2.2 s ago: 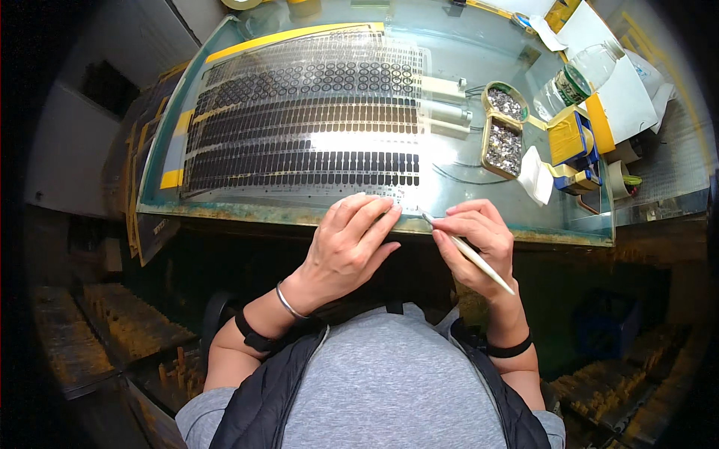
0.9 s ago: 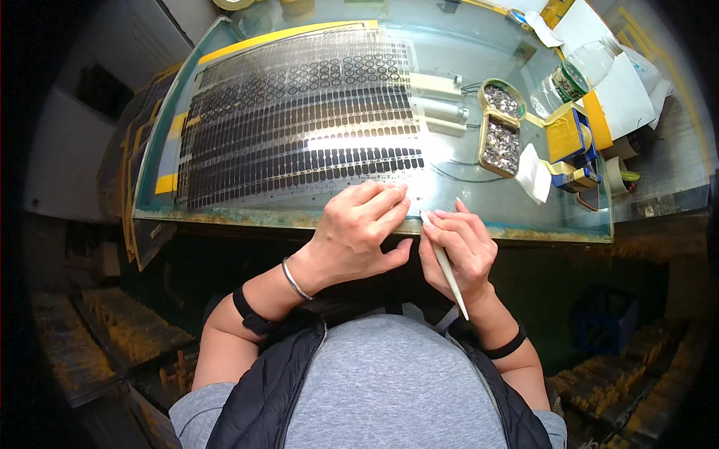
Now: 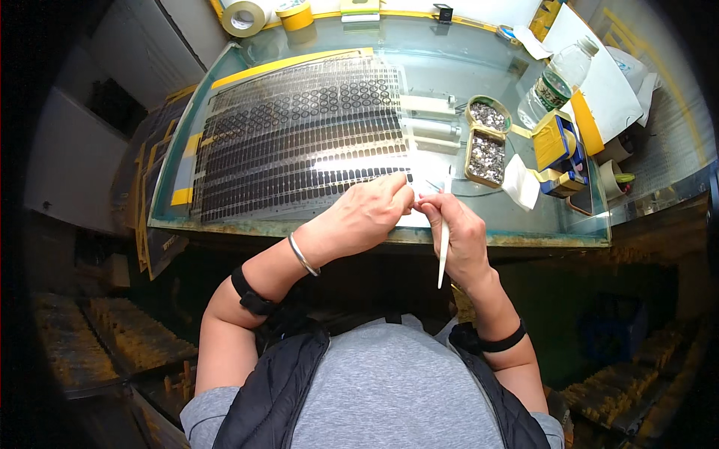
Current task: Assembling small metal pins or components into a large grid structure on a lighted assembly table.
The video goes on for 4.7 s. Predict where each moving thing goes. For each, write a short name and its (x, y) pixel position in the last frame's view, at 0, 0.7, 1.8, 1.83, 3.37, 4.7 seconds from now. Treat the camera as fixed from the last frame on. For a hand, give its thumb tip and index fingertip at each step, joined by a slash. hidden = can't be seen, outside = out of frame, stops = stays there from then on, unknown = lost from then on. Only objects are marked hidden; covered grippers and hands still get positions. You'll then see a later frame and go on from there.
white-handled craft knife: (444, 233) (438, 234) (582, 291) (584, 293) (465, 262) (444, 264)
clear film sheet with black ovals and rings: (301, 140) (300, 141) (312, 136) (314, 133) (306, 148) (303, 154)
left hand: (403, 211)/(402, 203) (397, 232)/(402, 214) (402, 214)/(400, 208) (401, 214)/(399, 208) (373, 240)/(375, 206) (385, 247)/(387, 216)
right hand: (423, 208)/(427, 202) (416, 211)/(420, 209) (589, 265)/(589, 275) (590, 266)/(590, 276) (442, 245)/(442, 230) (416, 245)/(414, 238)

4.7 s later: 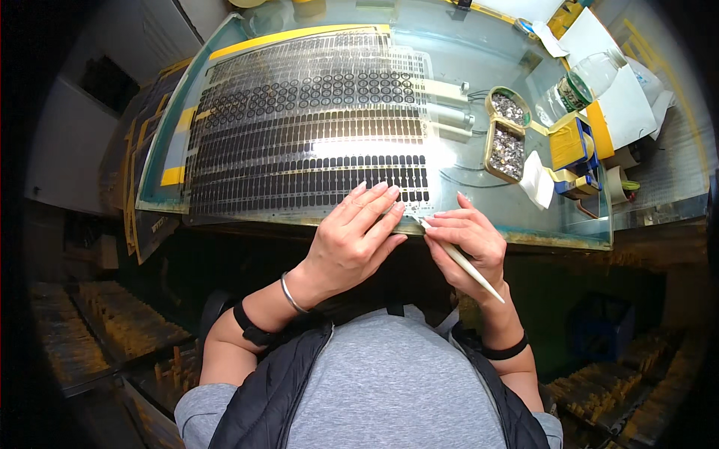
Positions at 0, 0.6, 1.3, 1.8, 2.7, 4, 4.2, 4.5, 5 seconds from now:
white-handled craft knife: (460, 259) (453, 260) (454, 234) (463, 229) (578, 289) (530, 227) stops
clear film sheet with black ovals and rings: (312, 132) (310, 131) (312, 131) (312, 130) (330, 115) (317, 119) stops
left hand: (397, 237)/(402, 205) (401, 237)/(401, 210) (408, 205)/(404, 200) (416, 182)/(411, 176) (399, 207)/(393, 202) (470, 162)/(465, 154) (499, 146)/(499, 140) (494, 146)/(494, 141) (492, 145)/(490, 138)
right hand: (430, 238)/(430, 230) (427, 231)/(431, 225) (429, 205)/(434, 199) (427, 205)/(435, 195) (583, 263)/(583, 271) (526, 194)/(531, 184) (525, 192)/(530, 180) (531, 198)/(539, 189) (530, 196)/(538, 187)

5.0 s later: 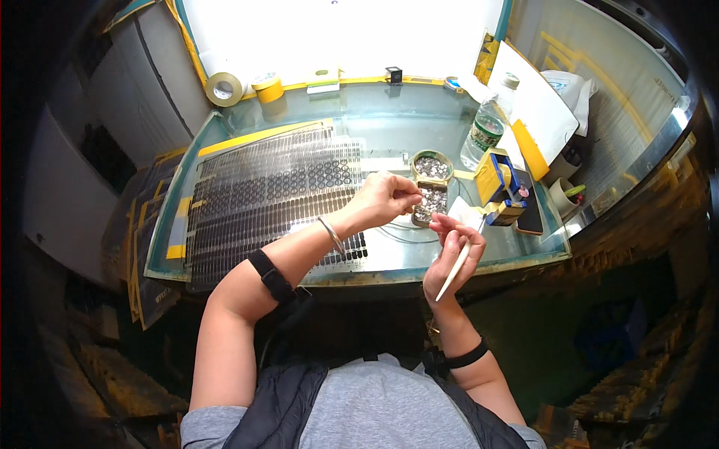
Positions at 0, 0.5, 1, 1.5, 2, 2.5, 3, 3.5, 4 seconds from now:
white-handled craft knife: (461, 258) (457, 254) (403, 221) (407, 262) (423, 302) (415, 302) (409, 306) (413, 274) (410, 275)
clear film sheet with black ovals and rings: (276, 209) (266, 213) (270, 232) (303, 198) stops
left hand: (418, 202)/(418, 197) (349, 291)/(359, 274) (268, 350)/(276, 339) (269, 290)/(266, 262) (360, 303)/(364, 269) (362, 303)/(366, 276) (362, 294)/(366, 279) (368, 268)/(368, 261) (371, 267)/(369, 260)
right hand: (453, 234)/(457, 225) (448, 231)/(449, 222) (376, 217)/(387, 214) (379, 257)/(389, 243) (405, 293)/(398, 277) (395, 292)/(390, 283) (392, 291)/(387, 285) (385, 258)/(383, 252) (380, 272)/(389, 261)

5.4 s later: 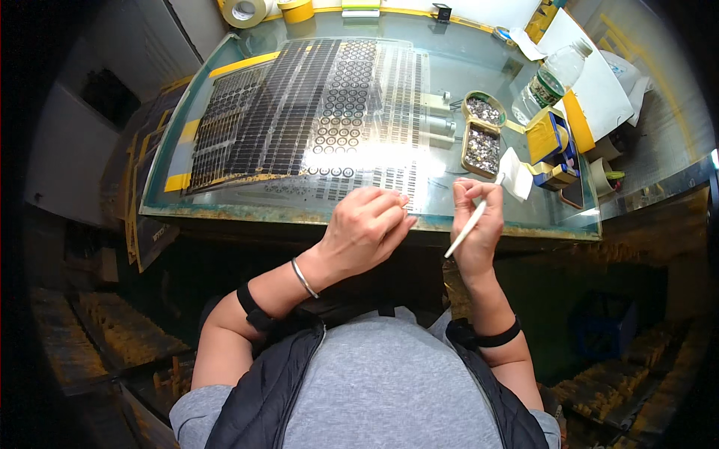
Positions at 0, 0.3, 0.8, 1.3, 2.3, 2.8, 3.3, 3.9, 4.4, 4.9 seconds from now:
white-handled craft knife: (471, 222) (543, 264) (569, 270) (552, 276) (542, 268) (447, 258) (446, 255) (465, 239) (438, 229) (441, 229)
clear film sheet with black ovals and rings: (331, 118) (341, 113) (345, 106) (345, 108) (345, 105) (330, 126) stops
left hand: (406, 223)/(403, 211) (419, 204)/(417, 199) (410, 201)/(406, 196) (467, 159)/(464, 153) (409, 189)/(406, 149) (377, 242)/(384, 212) (381, 246)/(390, 216) (389, 232)/(384, 220) (395, 217)/(390, 209) (383, 208)/(382, 198)
right hand: (454, 185)/(466, 190) (536, 227)/(544, 230) (574, 249)/(577, 256) (555, 247)/(558, 250) (546, 252)/(543, 222) (421, 245)/(417, 233) (421, 241)/(417, 233) (427, 220)/(428, 213) (403, 223)/(412, 205) (403, 219)/(411, 205)

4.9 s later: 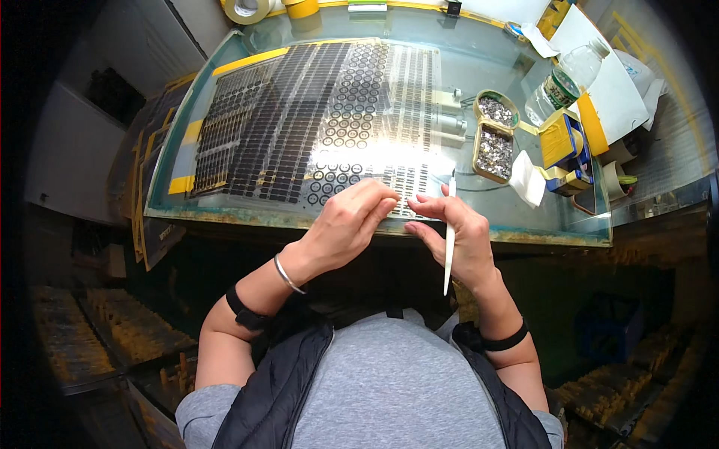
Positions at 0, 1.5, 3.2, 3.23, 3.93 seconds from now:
white-handled craft knife: (451, 236) (581, 298) (435, 236) (433, 234) (468, 256)
clear film sheet with black ovals and rings: (337, 123) (342, 116) (333, 122) (333, 124) (354, 142)
left hand: (391, 213)/(391, 203) (405, 216)/(400, 210) (244, 173)/(234, 155) (235, 179)/(225, 163) (261, 137)/(264, 146)
right hand: (412, 224)/(420, 211) (588, 270)/(588, 274) (407, 238)/(414, 202) (408, 237)/(414, 209) (445, 232)/(447, 236)

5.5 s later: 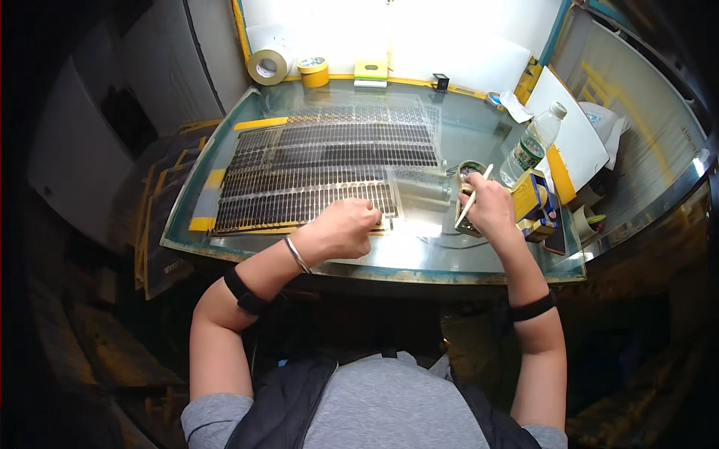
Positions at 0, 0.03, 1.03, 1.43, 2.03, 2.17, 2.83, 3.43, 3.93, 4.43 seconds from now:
white-handled craft knife: (473, 196) (472, 196) (452, 245) (462, 254) (454, 296) (444, 298) (434, 302) (423, 309) (429, 282) (428, 285)
black-bordered patterned film sheet: (306, 191) (305, 191) (162, 155) (309, 157) (327, 198) (325, 198) (324, 196) (323, 199) (325, 203) (326, 206)
taped pair of tins of small metal pieces: (470, 198) (470, 197) (455, 210) (460, 211) stops
left hand: (360, 241)/(373, 217) (359, 239)/(371, 219) (70, 241)/(70, 236) (287, 217)/(306, 203) (373, 291)/(378, 263) (380, 292)/(384, 267) (381, 293)/(388, 264) (382, 288)/(389, 267) (390, 266)/(390, 259) (397, 261)/(392, 254)
right hand: (463, 198)/(469, 188) (462, 195)/(468, 186) (444, 234)/(448, 233) (455, 247)/(453, 244) (433, 287)/(432, 275) (424, 288)/(422, 277) (412, 289)/(411, 282) (406, 289)/(406, 283) (410, 259)/(409, 251) (410, 263)/(411, 256)

